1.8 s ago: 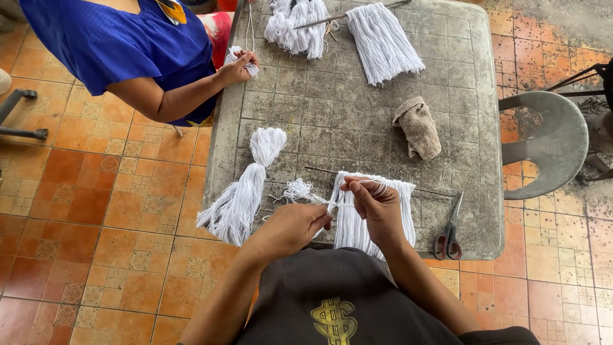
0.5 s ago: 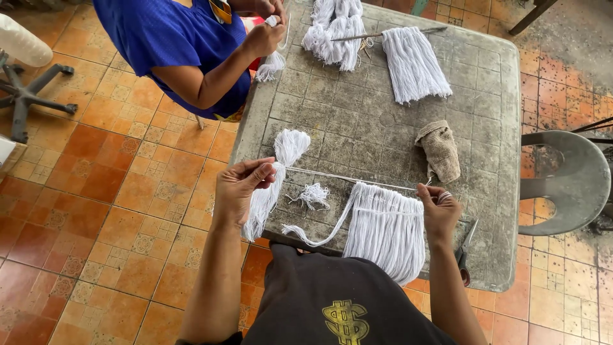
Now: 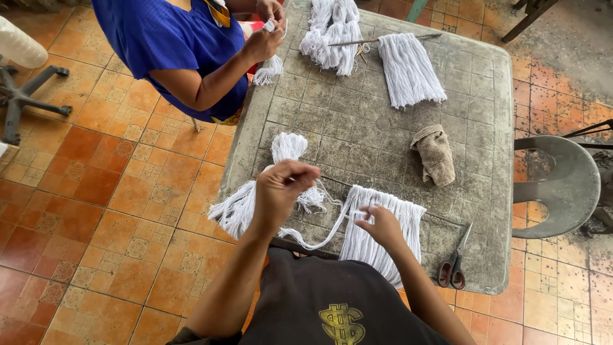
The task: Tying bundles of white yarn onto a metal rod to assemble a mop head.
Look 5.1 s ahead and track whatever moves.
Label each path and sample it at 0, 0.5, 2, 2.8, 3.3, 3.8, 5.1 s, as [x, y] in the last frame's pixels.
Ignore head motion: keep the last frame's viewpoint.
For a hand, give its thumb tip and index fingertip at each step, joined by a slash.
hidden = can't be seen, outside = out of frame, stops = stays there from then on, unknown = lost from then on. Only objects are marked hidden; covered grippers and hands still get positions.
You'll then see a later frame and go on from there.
long white yarn strand: [343, 207] [328, 189] [350, 193] [343, 198] [344, 200] [347, 205] [372, 218]
small tangle of white yarn scraps: [312, 198] [312, 198] [312, 198] hidden hidden hidden [331, 192]
left hand: [318, 175]/[318, 172] [321, 185]/[318, 182] [343, 194]/[349, 191] [325, 182]/[328, 190] [343, 198]/[340, 200] [339, 188]/[345, 182] [323, 192]/[323, 197]
right hand: [354, 224]/[360, 213] [325, 192]/[324, 189] [352, 195]/[351, 195] [357, 197]/[346, 200] [339, 202]/[338, 195] [369, 190]/[346, 194] [374, 200]/[370, 207]

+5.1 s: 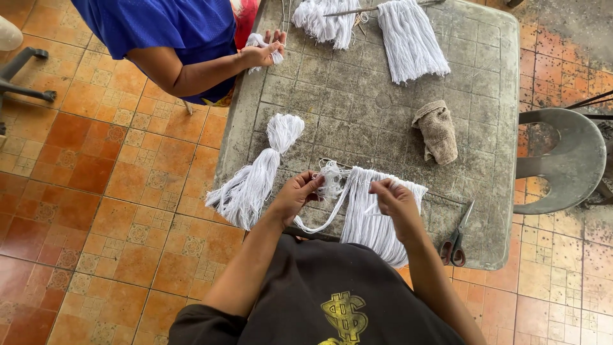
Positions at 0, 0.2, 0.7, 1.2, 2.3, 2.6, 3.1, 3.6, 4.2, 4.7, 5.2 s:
long white yarn strand: [374, 203] [375, 187] [354, 186] [384, 200] [376, 203] [386, 194] [359, 201] [340, 209] [333, 213] [366, 186] [366, 206]
small tangle of white yarn scraps: [330, 179] [332, 182] [335, 189] [314, 194] [313, 187] stops
left hand: [322, 178]/[322, 182] [327, 190]/[328, 190] [353, 210]/[345, 166] [314, 189]/[314, 193] [346, 172]/[359, 168] [325, 175]/[332, 173] [342, 188]/[354, 213] [300, 147]/[311, 155] [320, 141]/[335, 147] [360, 192]/[361, 191] [349, 190]/[356, 205]
right hand: [375, 184]/[371, 192] [367, 179]/[366, 170] [336, 190]/[335, 188] [435, 179]/[424, 186] [409, 178]/[401, 169] [410, 173]/[400, 163] [376, 181]/[364, 173] [359, 215]/[354, 213] [353, 245]/[351, 244] [362, 181]/[357, 177] [394, 167]/[380, 162]

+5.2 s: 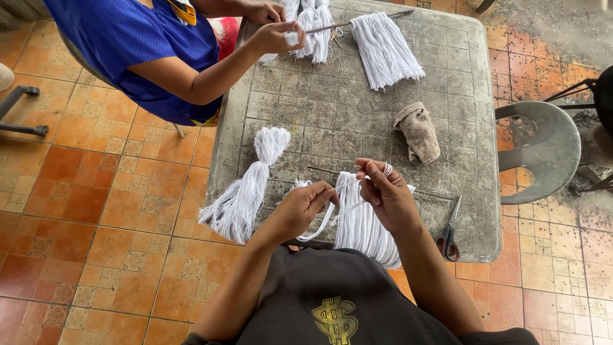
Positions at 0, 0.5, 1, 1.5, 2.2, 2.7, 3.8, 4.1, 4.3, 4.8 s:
long white yarn strand: [349, 204] [423, 193] [372, 175] [327, 214] [327, 207] [330, 207] [362, 207] [362, 208] [363, 209] [391, 194]
left hand: [330, 190]/[339, 204] [244, 155]/[251, 168] [294, 183]/[296, 191] [331, 186]/[334, 184] [326, 191]/[332, 201] [319, 171]/[331, 172] [353, 204]/[357, 220] [352, 207]/[355, 221] [352, 210]/[355, 222] [295, 180]/[301, 174]
right hand: [372, 165]/[358, 162] [516, 168]/[508, 170] [424, 163]/[411, 173] [339, 211]/[339, 216] [341, 194]/[339, 200] [335, 212]/[334, 220] [358, 208]/[347, 198] [356, 208]/[345, 197] [357, 209]/[345, 204] [479, 180]/[475, 177]

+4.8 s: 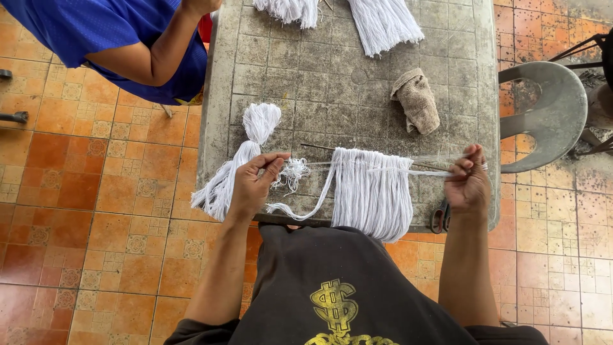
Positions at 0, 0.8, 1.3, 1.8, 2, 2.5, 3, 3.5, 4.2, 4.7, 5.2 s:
long white yarn strand: [388, 171] [398, 186] [385, 179] [387, 185] [394, 178] [369, 175] [327, 175] [328, 176] [337, 173] [333, 185] [329, 194]
left hand: [284, 161]/[291, 154] [297, 158]/[299, 156] [354, 182]/[368, 184] [334, 173]/[342, 182] [289, 165]/[295, 169] [323, 171]/[324, 171] [327, 190]/[331, 198] [326, 170]/[328, 165] [325, 171]/[334, 169] [327, 173]/[327, 177] [314, 167]/[321, 176]
right hand: [481, 152]/[477, 148] [447, 162]/[446, 163] [405, 151]/[398, 147] [427, 147]/[422, 146] [460, 150]/[457, 149] [370, 175]/[377, 152] [312, 172]/[311, 170] [333, 173]/[335, 170] [343, 174]/[344, 176] [340, 168]/[337, 179] [337, 174]/[334, 181]

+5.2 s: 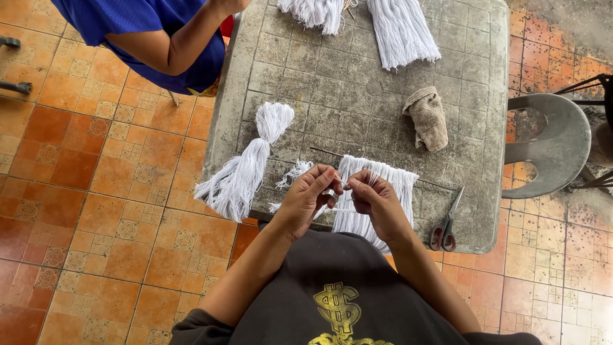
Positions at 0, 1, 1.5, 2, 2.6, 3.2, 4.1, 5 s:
long white yarn strand: [343, 199] [339, 187] [355, 188] [365, 188] [421, 198] [368, 202] [335, 187] [499, 216]
small tangle of white yarn scraps: [298, 172] [298, 172] [298, 172] [298, 172] [304, 172] [307, 171] [326, 176] [294, 174]
left hand: [331, 171]/[337, 181] [333, 178]/[331, 180] [355, 187]/[351, 187] [362, 199]/[356, 211] [301, 180]/[300, 157] [309, 183]/[306, 161] [330, 183]/[327, 177] [287, 177]/[282, 175]
right hand: [352, 181]/[348, 187] [336, 199]/[340, 203] [373, 172]/[355, 173] [388, 174]/[356, 164] [573, 197]/[535, 218] [406, 175]/[389, 187] [340, 175]/[343, 174] [591, 213]/[580, 220]

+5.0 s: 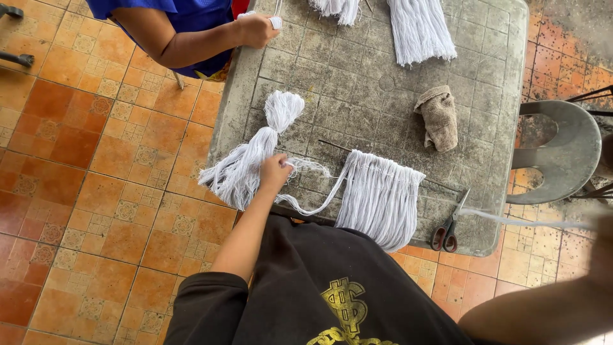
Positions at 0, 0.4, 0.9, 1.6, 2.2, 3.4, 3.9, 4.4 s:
long white yarn strand: [508, 220] [399, 195] [390, 186] [392, 197] [378, 189] [332, 202] [346, 180] [353, 189]
left hand: [292, 169]/[288, 167] [386, 176]/[402, 167] [362, 172]/[373, 171] [346, 152]/[355, 140] [349, 173]/[355, 180] [303, 135]/[315, 145] [347, 190]/[344, 196] [350, 194]/[345, 210]
right hand: [603, 222]/[590, 229] [416, 179]/[418, 187] [391, 194]/[406, 189] [398, 177]/[391, 184] [404, 162]/[398, 182] [365, 210]/[362, 222] [351, 181]/[345, 181] [370, 168]/[362, 166]

